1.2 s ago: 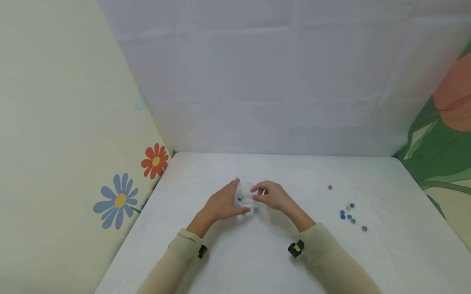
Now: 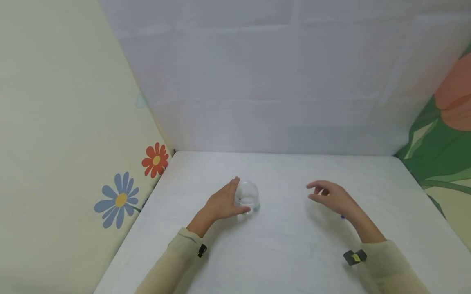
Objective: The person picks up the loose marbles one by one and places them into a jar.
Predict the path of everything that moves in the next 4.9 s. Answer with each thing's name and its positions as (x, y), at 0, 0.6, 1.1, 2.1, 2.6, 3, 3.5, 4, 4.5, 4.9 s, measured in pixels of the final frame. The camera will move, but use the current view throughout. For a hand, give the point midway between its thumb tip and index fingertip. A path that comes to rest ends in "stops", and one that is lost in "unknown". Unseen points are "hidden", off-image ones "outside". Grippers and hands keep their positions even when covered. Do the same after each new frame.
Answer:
right hand: (300, 191) (318, 190) (330, 192) (342, 202) (344, 205) (343, 205) (345, 206) (345, 203) (341, 201) (339, 200)

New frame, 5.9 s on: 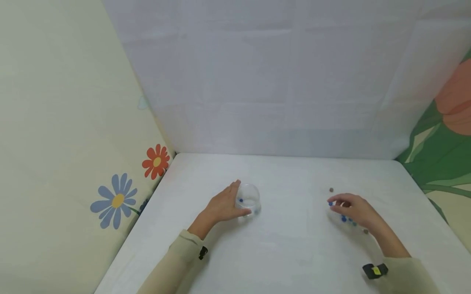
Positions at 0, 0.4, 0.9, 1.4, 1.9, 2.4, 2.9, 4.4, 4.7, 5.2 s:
blue glass marble: (330, 203) (323, 204) (312, 202) (303, 200) (295, 199) (286, 198) (276, 197) (255, 194) (254, 195) hidden
right hand: (322, 204) (314, 205) (303, 203) (294, 200) (285, 200) (277, 199) (267, 199) (246, 195) stops

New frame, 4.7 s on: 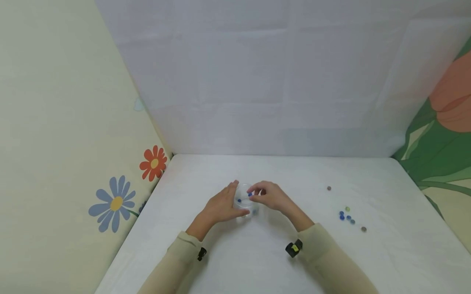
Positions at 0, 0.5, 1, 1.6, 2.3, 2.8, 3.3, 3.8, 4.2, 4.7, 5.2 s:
right hand: (241, 195) (241, 195) (247, 193) (265, 191) (291, 193) (311, 192) (318, 189) (319, 190) (320, 190) (320, 190) (315, 190)

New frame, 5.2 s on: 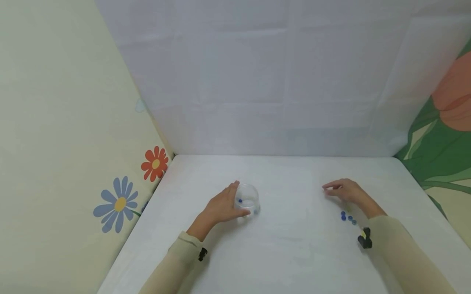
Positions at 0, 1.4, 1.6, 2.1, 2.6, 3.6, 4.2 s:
reddish-brown glass marble: (325, 189) (313, 193) (310, 194) (300, 195) (284, 194) (256, 192) hidden
right hand: (318, 190) (304, 194) (301, 194) (291, 195) (275, 194) (247, 193) (241, 194)

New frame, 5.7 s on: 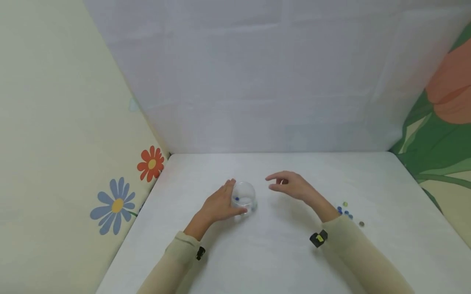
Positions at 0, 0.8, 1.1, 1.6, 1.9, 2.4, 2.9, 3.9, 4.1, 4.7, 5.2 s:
pale yellow-green glass marble: (345, 204) (345, 204) (345, 204) (345, 204) (345, 204) (345, 204) (345, 204) (343, 197) (343, 197) (335, 190) (326, 189)
right hand: (259, 183) (284, 188) (293, 190) (306, 185) (315, 185) (325, 189) (332, 195) (333, 199) (334, 198) (325, 191) (315, 191)

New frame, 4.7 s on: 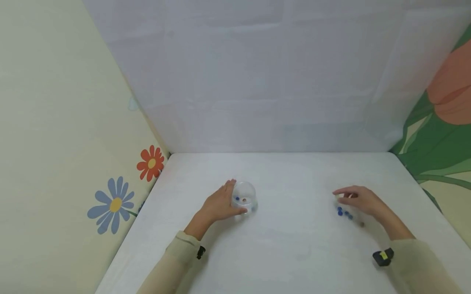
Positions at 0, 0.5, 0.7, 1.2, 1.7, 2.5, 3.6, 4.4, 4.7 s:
pale yellow-green glass marble: (337, 197) (327, 195) (320, 196) (304, 196) (289, 194) (268, 190) (250, 189) hidden hidden
right hand: (328, 197) (317, 196) (311, 196) (295, 195) (281, 194) (259, 191) (240, 190) (250, 192) (262, 192)

